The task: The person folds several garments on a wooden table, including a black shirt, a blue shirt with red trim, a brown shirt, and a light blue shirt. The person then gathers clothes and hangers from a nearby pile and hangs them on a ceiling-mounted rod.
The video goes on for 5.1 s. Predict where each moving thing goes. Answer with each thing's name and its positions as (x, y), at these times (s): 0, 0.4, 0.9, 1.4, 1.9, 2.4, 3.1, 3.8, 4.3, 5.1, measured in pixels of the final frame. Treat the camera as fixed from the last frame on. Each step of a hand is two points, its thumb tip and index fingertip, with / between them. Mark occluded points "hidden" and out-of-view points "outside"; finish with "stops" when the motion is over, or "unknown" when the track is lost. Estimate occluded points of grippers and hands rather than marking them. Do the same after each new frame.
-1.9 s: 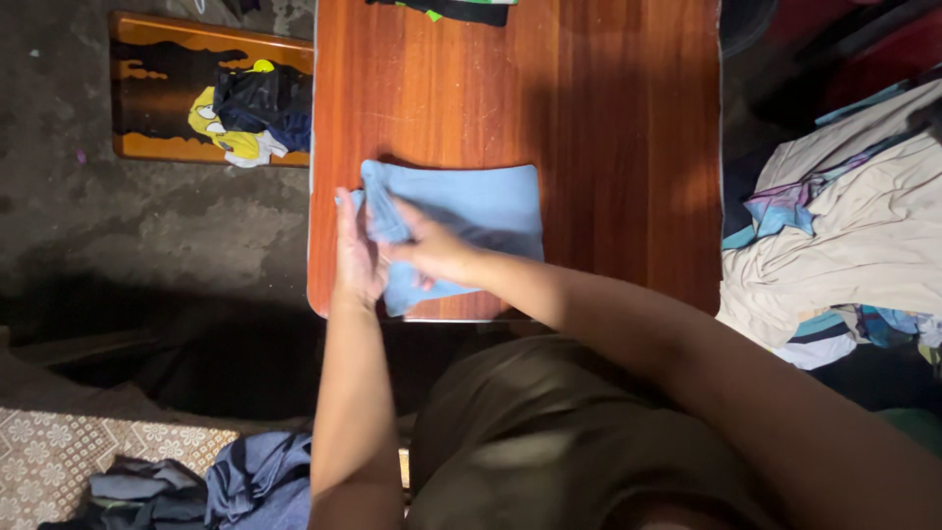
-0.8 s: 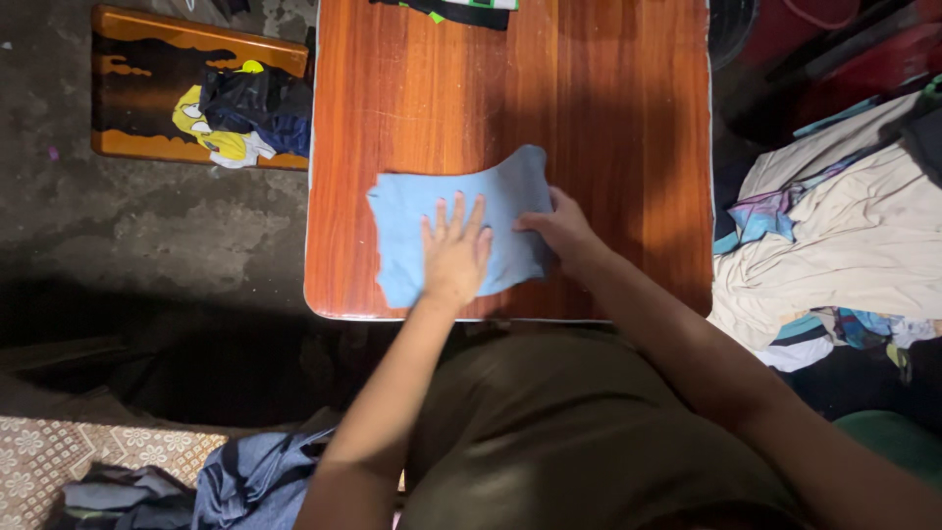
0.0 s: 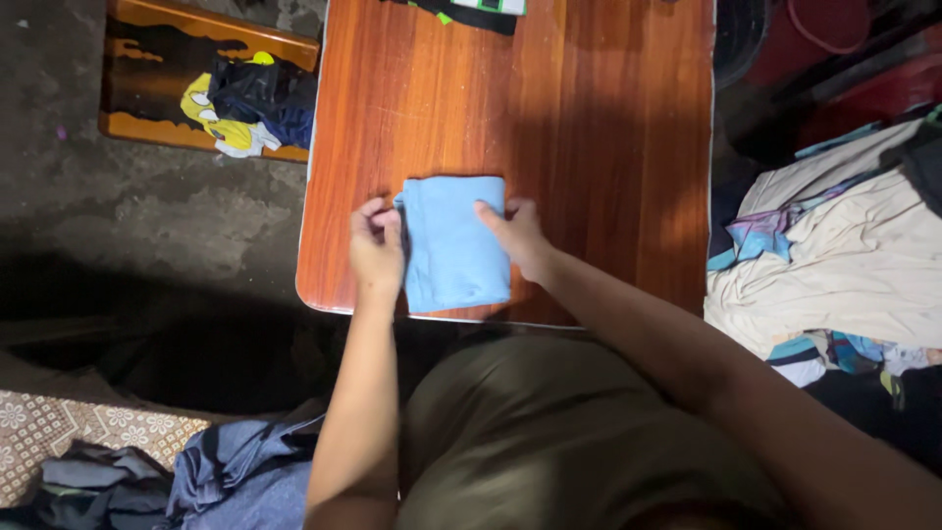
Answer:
light blue shirt: (453, 243) (468, 262) (593, 428) outside outside outside outside hidden hidden hidden
dark gray drawstring shorts: (921, 165) (921, 165) (921, 165) (921, 165) (921, 165) (921, 165) (921, 165) (921, 165) (921, 165) (914, 225)
cream garment with peach pleats: (832, 268) (832, 268) (832, 268) (832, 268) (832, 268) (832, 268) (832, 268) (832, 268) (832, 268) (848, 306)
left hand: (403, 214)/(391, 203) (434, 236)/(433, 235) (507, 331)/(501, 312) outside outside outside outside/(594, 492) outside outside (935, 265)/outside
right hand: (477, 205)/(501, 208) (486, 223)/(464, 228) (552, 344)/(538, 292) outside/(472, 521) outside outside (632, 468)/(612, 443) outside outside outside

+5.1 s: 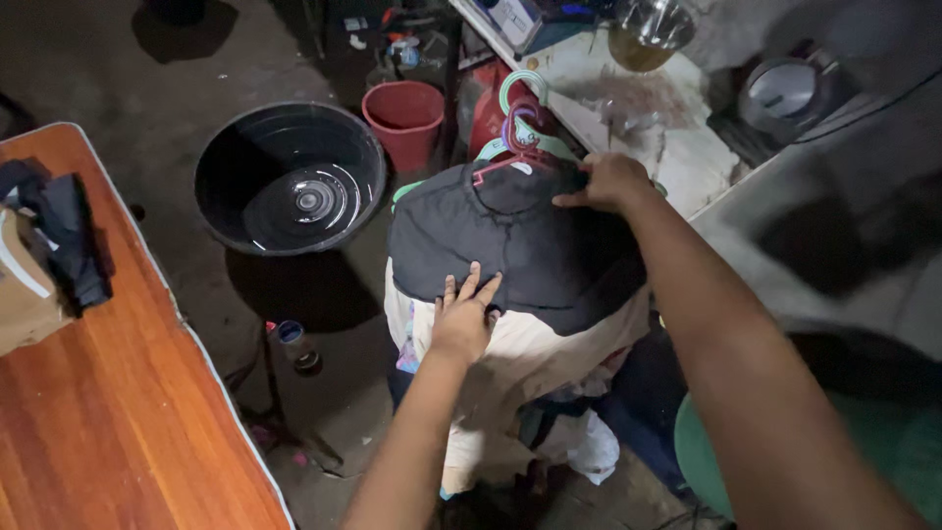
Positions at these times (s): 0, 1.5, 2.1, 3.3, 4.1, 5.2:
dark gray drawstring shorts: (512, 247) outside outside outside outside outside
cream garment with peach pleats: (508, 361) outside outside outside outside outside
thin red plastic hanger: (508, 162) hidden outside outside outside outside
purple plastic hanger: (515, 140) hidden outside outside outside outside
pinkish red plastic hanger: (524, 130) hidden outside outside stops
mint green plastic hanger: (525, 135) hidden outside outside stops
left hand: (495, 314)/(498, 273) outside outside outside outside outside
right hand: (558, 205)/(587, 175) outside outside/(115, 519) outside outside outside

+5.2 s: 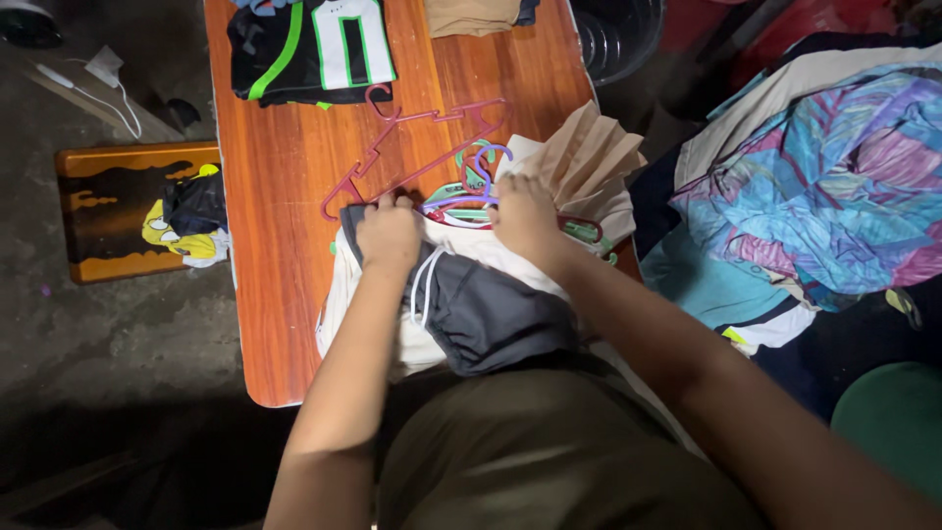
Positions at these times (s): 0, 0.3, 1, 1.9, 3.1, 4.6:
dark gray drawstring shorts: (478, 306) (459, 306) stops
cream garment with peach pleats: (478, 253) (474, 251) (472, 248) (495, 261) (512, 278) (533, 271)
purple plastic hanger: (471, 196) (466, 194) (472, 192) (433, 147) (419, 219) (389, 219)
left hand: (415, 216)/(403, 206) (387, 226)/(378, 216) (398, 208)/(396, 207) (349, 233)/(354, 231) (287, 229)/(298, 214) (232, 248)/(250, 228)
right hand: (487, 212)/(494, 197) (501, 210)/(499, 193) (473, 185)/(492, 202) (527, 160)/(525, 184) (533, 253)/(539, 243) (576, 253)/(576, 248)

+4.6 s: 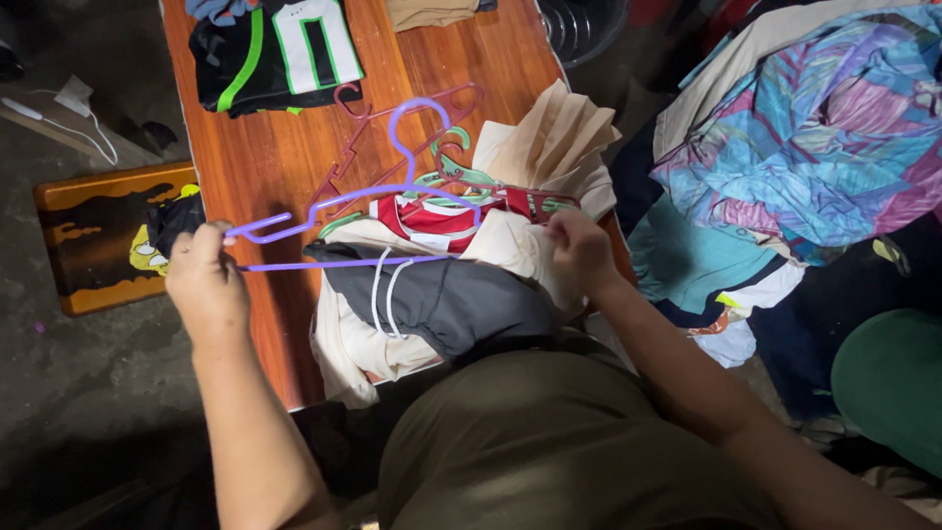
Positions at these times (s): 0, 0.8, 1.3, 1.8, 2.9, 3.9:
cream garment with peach pleats: (515, 250) (505, 234) (513, 235) (534, 251) stops
red garment with white trim: (434, 221) (434, 221) (434, 221) (434, 221) (452, 213) (495, 155)
purple plastic hanger: (368, 213) (350, 196) (301, 209) (374, 131) (404, 117) (404, 117)
pinkish red plastic hanger: (508, 194) (508, 194) (508, 194) (462, 189) (441, 187) (471, 165)
left hand: (213, 257)/(229, 236) (199, 262)/(210, 247) (124, 312)/(130, 280) (266, 225)/(275, 220) (354, 235)/(344, 233) (335, 214)/(350, 195)
right hand: (559, 230)/(558, 225) (529, 232)/(539, 216) (559, 197)/(559, 199) (498, 196)/(510, 197) (542, 186)/(524, 171) (524, 201)/(520, 193)

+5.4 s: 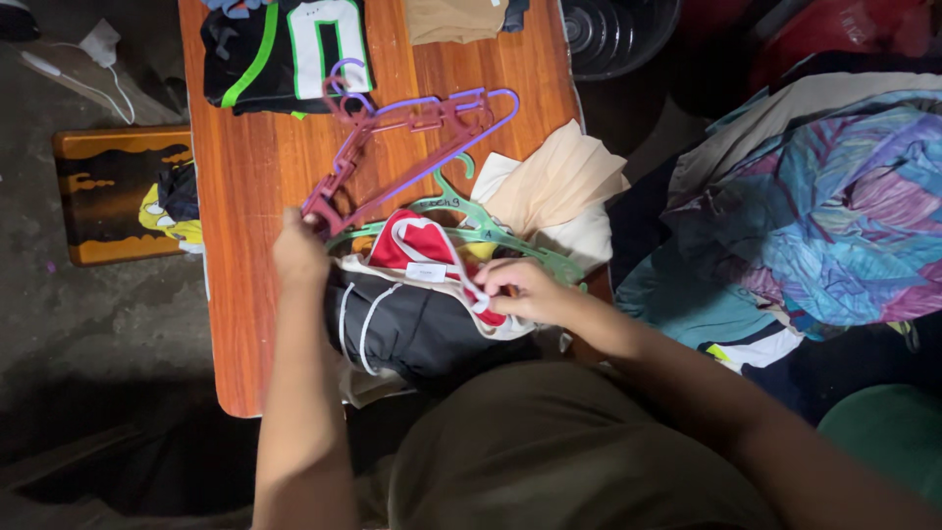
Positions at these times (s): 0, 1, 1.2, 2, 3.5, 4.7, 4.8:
dark gray drawstring shorts: (412, 331) (407, 339) (407, 345) (234, 372) stops
red garment with white trim: (427, 258) (455, 295) (447, 302) (434, 301) (269, 441) (411, 320) (411, 320)
orange and white cartoon print garment: (478, 253) (478, 254) (463, 254) (440, 257) (375, 294) (509, 272) (509, 272)
mint green plastic hanger: (456, 221) (440, 206) (449, 210) (437, 201) (658, 83) (397, 147) (394, 148)
left hand: (313, 212)/(308, 210) (395, 256)/(385, 252) (380, 267)/(376, 263) (341, 227)/(329, 229) (82, 404)/(112, 385) (361, 146)/(316, 127) (373, 166)/(320, 137)
right hand: (493, 310)/(494, 302) (502, 240)/(506, 207) (515, 242)/(522, 226) (494, 242)/(493, 231) (650, 121)/(661, 135) (410, 111)/(419, 113) (404, 123)/(410, 91)

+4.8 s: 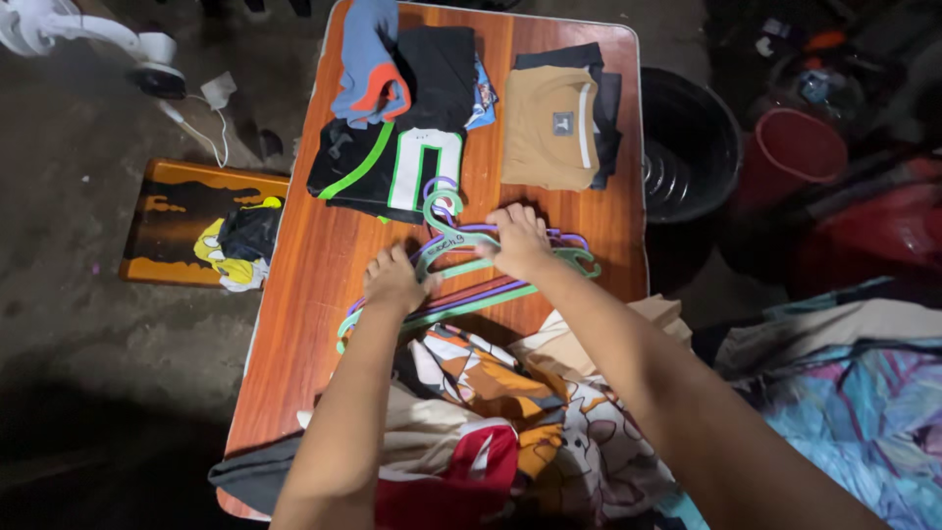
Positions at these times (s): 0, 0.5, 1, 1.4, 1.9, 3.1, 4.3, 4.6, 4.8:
thin red plastic hanger: (468, 272) (474, 275) (519, 284) (585, 300) (581, 321) (553, 240) hidden hidden hidden
purple plastic hanger: (468, 269) (475, 275) (521, 313) (631, 369) (620, 355) (492, 311) hidden hidden hidden
pinkish red plastic hanger: (468, 272) (476, 276) (532, 314) (636, 380) (621, 405) (471, 345) hidden hidden hidden
mint green plastic hanger: (464, 268) (471, 274) (534, 298) (653, 361) (599, 315) (488, 305) outside hidden hidden
left hand: (440, 280)/(398, 243) (443, 280)/(432, 262) (562, 270)/(517, 188) (631, 214)/(598, 168) (809, 184)/(767, 198) (506, 59)/(509, 98) unknown
right hand: (479, 249)/(491, 221) (474, 277)/(481, 221) (522, 189)/(542, 187) (609, 189)/(605, 165) (687, 211)/(691, 154) (584, 316)/(591, 307) unknown

